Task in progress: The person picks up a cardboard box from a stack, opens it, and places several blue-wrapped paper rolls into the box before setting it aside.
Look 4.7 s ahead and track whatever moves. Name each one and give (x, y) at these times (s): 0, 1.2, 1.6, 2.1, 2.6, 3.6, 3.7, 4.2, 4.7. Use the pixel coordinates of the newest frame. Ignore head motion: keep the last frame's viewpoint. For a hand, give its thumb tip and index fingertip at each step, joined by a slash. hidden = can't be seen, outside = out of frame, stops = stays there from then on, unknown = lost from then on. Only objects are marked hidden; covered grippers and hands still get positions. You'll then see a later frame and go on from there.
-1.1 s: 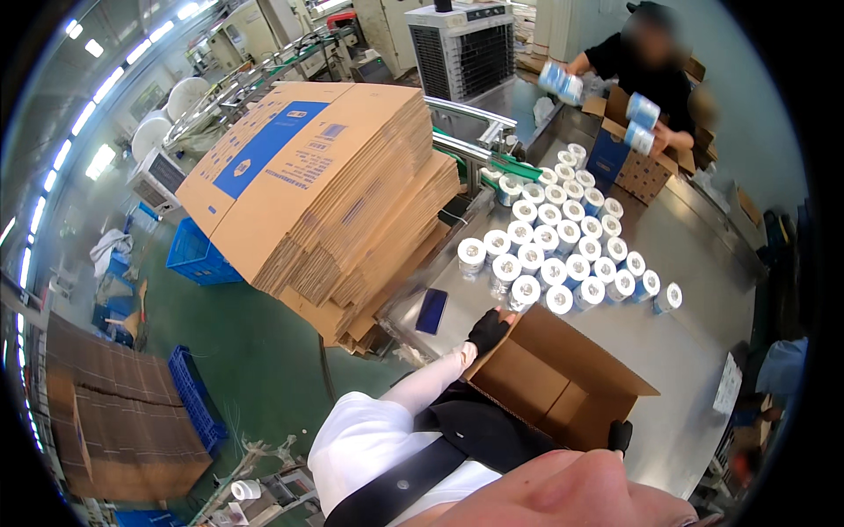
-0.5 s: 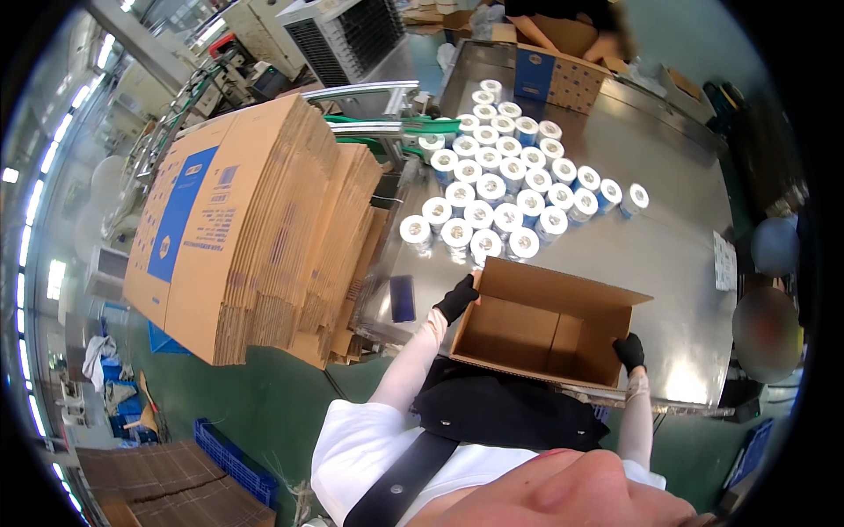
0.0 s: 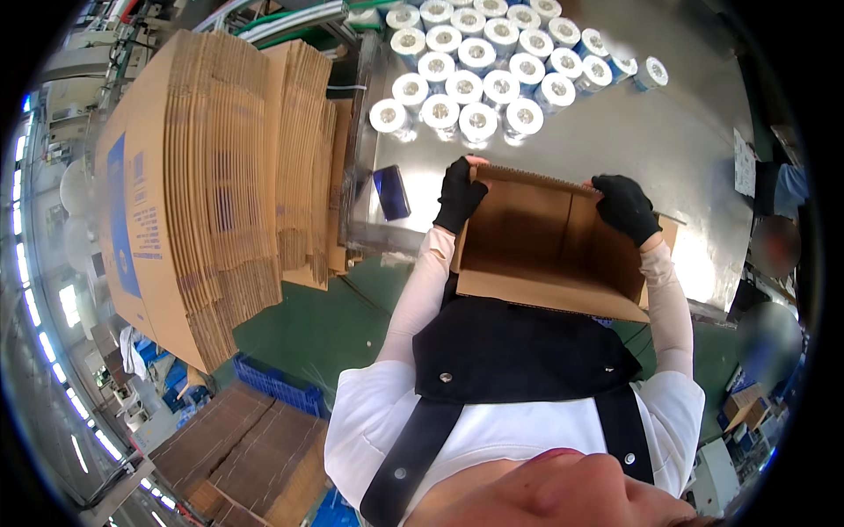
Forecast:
open cardboard box: (557, 244) (584, 227) stops
pair of blue-wrapped paper rolls: (460, 119) (453, 122) (447, 131) (539, 162) (543, 239) (543, 204) stops
pair of blue-wrapped paper rolls: (539, 105) (534, 102) (533, 108) (633, 233) (615, 244) (577, 212) stops
pair of blue-wrapped paper rolls: (488, 71) (488, 71) (488, 71) (488, 71) (488, 71) (489, 77) (490, 83) (496, 68) (615, 249)
pair of blue-wrapped paper rolls: (580, 70) (580, 70) (580, 70) (580, 70) (580, 70) (589, 79) (591, 84) (588, 99) (705, 180)
left hand: (486, 183)/(484, 165) (466, 132)/(455, 119) (447, 130)/(434, 120) (520, 194)/(526, 172) (557, 244)/(557, 231) (495, 93)/(494, 77) (501, 97)/(498, 82) (488, 82)/(472, 65) (627, 256)/(631, 243)
right hand: (601, 211)/(592, 184) (527, 123)/(537, 102) (533, 108)/(533, 97) (655, 226)/(649, 200) (609, 244)/(605, 221) (578, 79)/(591, 69) (581, 84)/(595, 75) (585, 101)/(591, 93) (724, 167)/(712, 160)

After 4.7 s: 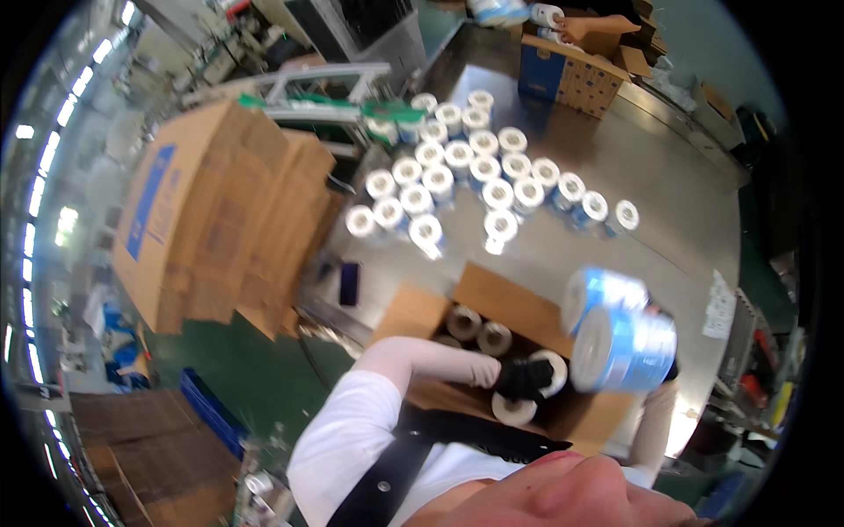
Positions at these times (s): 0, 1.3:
pair of blue-wrapped paper rolls: (530, 389) (529, 351)
pair of blue-wrapped paper rolls: (617, 332) (549, 341)
left hand: (538, 397)/(546, 387) (449, 229)/(452, 217)
right hand: (644, 321)/(634, 314) (526, 223)/(512, 212)

